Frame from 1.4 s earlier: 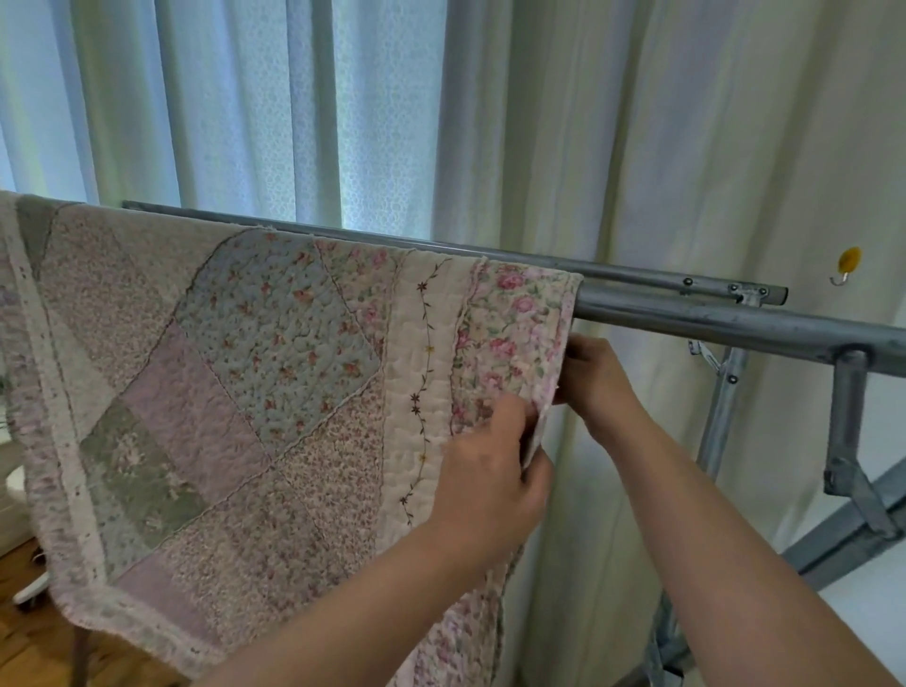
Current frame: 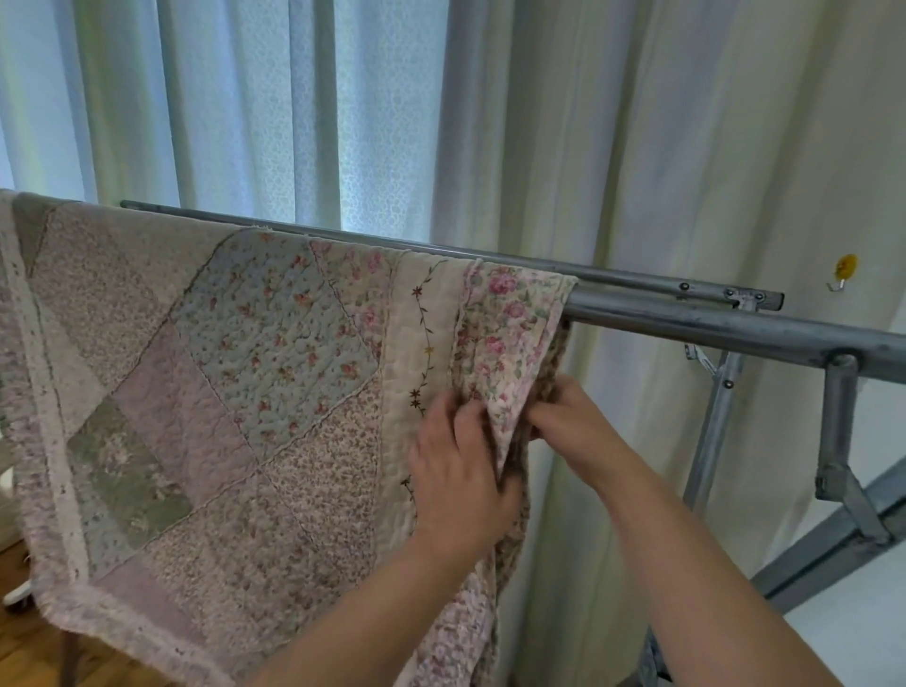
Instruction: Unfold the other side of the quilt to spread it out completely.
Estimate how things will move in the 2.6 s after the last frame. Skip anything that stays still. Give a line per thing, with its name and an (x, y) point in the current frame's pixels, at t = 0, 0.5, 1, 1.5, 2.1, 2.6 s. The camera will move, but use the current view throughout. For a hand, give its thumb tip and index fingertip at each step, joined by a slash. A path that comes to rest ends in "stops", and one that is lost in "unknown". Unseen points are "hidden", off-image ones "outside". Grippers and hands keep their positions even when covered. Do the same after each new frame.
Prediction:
floral patchwork quilt: (280, 442) (285, 442) (279, 441) (261, 437) (188, 400) (191, 379)
left hand: (508, 474)/(476, 409) (472, 450)/(450, 367) (502, 488)/(468, 406) (515, 493)/(487, 411) (304, 331)/(301, 258) (221, 280)/(206, 216)
right hand: (500, 411)/(484, 398) (504, 419)/(481, 414) (513, 404)/(497, 416) (543, 380)/(515, 394) (404, 320)/(461, 273) (255, 274)/(301, 240)

